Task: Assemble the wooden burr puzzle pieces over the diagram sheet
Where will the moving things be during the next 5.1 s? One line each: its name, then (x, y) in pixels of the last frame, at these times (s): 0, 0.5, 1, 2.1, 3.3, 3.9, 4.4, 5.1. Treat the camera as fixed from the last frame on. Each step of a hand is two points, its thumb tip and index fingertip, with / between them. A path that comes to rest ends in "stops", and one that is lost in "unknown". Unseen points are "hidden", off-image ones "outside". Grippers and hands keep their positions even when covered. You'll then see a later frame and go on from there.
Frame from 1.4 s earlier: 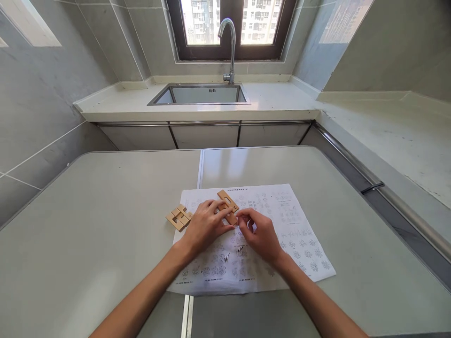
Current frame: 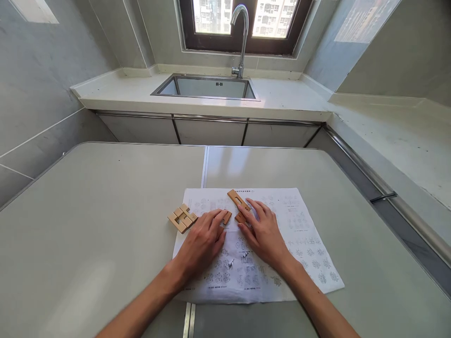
flat wooden slat with closed slot: (238, 200) (239, 200) (250, 206) hidden hidden hidden hidden hidden
flat notched wooden slat marked 2: (241, 219) (242, 218) (246, 223) (247, 214) (228, 223) (226, 223) (231, 227) (230, 226)
flat notched wooden slat marked 3: (225, 218) (226, 218) (228, 220) (236, 224) (238, 219) (237, 216) stops
left hand: (222, 231)/(232, 213) (222, 229)/(230, 215) (221, 229)/(227, 218) (234, 236)/(229, 249) (231, 231)/(228, 245) (232, 231)/(231, 243) (235, 233)/(235, 246) (232, 229)/(233, 242)
right hand: (242, 223)/(238, 205) (242, 222)/(240, 203) (257, 213)/(256, 211) (252, 223)/(245, 215) (239, 236)/(229, 219) (240, 234)/(229, 220) (243, 232)/(237, 226) (242, 232)/(234, 227)

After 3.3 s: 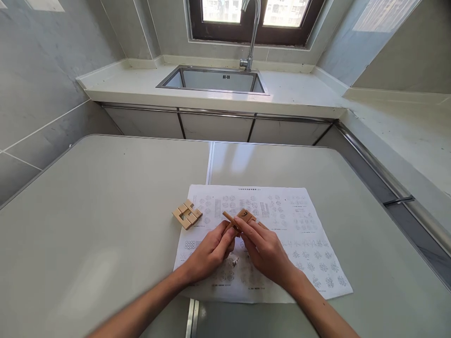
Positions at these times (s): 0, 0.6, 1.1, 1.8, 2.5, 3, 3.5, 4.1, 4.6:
flat wooden slat with closed slot: hidden hidden hidden hidden (257, 225) (265, 224) (257, 220) (250, 232) (241, 234)
flat notched wooden slat marked 2: (233, 221) (231, 221) (237, 226) (236, 224) (232, 221) (230, 223) (230, 221) (229, 226) (237, 233)
flat notched wooden slat marked 3: (244, 218) (242, 214) (241, 215) (240, 214) (230, 210) (230, 209) (229, 209) (232, 212) (234, 225)
left hand: (236, 230)/(233, 243) (238, 229)/(236, 242) (241, 232)/(240, 244) (238, 228)/(238, 241) (237, 226)/(242, 232) (233, 225)/(242, 234) (235, 225)/(241, 232) (237, 230)/(241, 242) (246, 242)/(253, 262)
right hand: (244, 235)/(234, 218) (245, 233)/(235, 218) (248, 231)/(243, 224) (248, 231)/(240, 226) (248, 225)/(252, 229) (265, 211)/(261, 218) (268, 217)/(254, 222) (261, 221)/(255, 228) (252, 223)/(248, 233)

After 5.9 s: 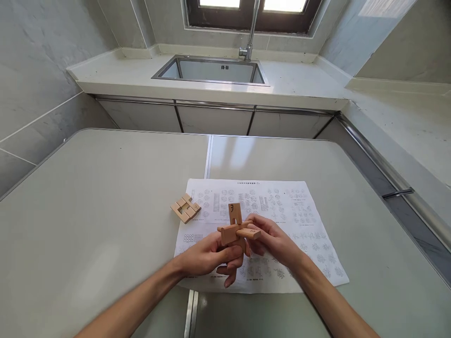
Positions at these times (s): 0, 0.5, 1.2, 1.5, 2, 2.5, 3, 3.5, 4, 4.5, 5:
flat wooden slat with closed slot: (234, 233) (233, 236) (254, 194) (292, 191) (305, 193) stops
flat notched wooden slat marked 2: (241, 232) (245, 233) (256, 192) (290, 190) (302, 192) stops
flat notched wooden slat marked 3: (236, 219) (239, 225) (253, 195) (288, 192) (295, 194) stops
notched wooden block: (179, 213) (179, 213) (179, 213) (179, 213) (183, 217) (186, 220) (202, 245) (206, 238) (208, 211) (215, 211) (228, 219)
notched wooden block: (185, 208) (185, 208) (185, 208) (185, 208) (186, 210) (187, 212) (215, 246) stops
notched wooden block: (192, 203) (192, 203) (192, 203) (192, 203) (193, 203) (194, 204) (240, 225) (243, 220) (248, 213) (244, 213) (235, 221)
left hand: (247, 249)/(247, 258) (253, 254)/(257, 266) (238, 232)/(240, 246) (240, 237)/(239, 245) (204, 200)/(203, 202) (184, 191)/(179, 205) (216, 217)/(218, 221) (208, 243)/(208, 237) (214, 212)/(211, 220) (224, 221)/(226, 216) (233, 234)/(235, 209)
right hand: (247, 224)/(247, 236) (249, 221)/(245, 232) (263, 203)/(268, 212) (284, 193)/(286, 193) (285, 194)/(285, 198) (259, 205)/(260, 211) (247, 217)/(247, 217) (240, 227)/(240, 208) (250, 215)/(248, 213) (253, 213)/(245, 213) (244, 225)/(242, 218)

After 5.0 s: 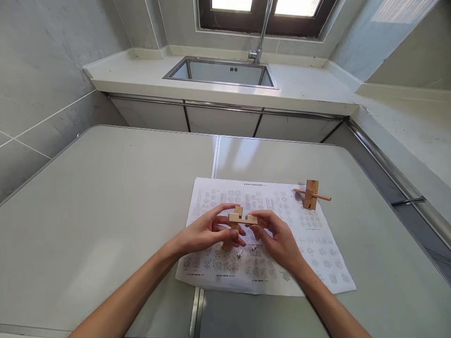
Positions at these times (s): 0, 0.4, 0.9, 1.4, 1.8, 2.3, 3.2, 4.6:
notched wooden block: (237, 217) (239, 221) (241, 224) (239, 230) (239, 232) (232, 211) (235, 217) (241, 229)
notched wooden block: (228, 244) (228, 244) (228, 244) (228, 244) (228, 244) (228, 244) (247, 220) (240, 220)
notched wooden block: (242, 220) (242, 220) (242, 220) (241, 223) (241, 224) (230, 205) (234, 210) (245, 222)
left hand: (241, 232)/(242, 208) (243, 236)/(242, 211) (247, 243)/(244, 213) (238, 223)/(242, 217) (237, 224)/(242, 220) (241, 229)/(232, 201) (239, 232)/(235, 204) (247, 249)/(244, 212)
right hand: (251, 224)/(249, 218) (250, 225)/(247, 220) (251, 225)/(249, 220) (249, 229)/(247, 224) (249, 231)/(247, 226) (241, 235)/(240, 219) (250, 223)/(250, 219) (251, 225)/(248, 223)

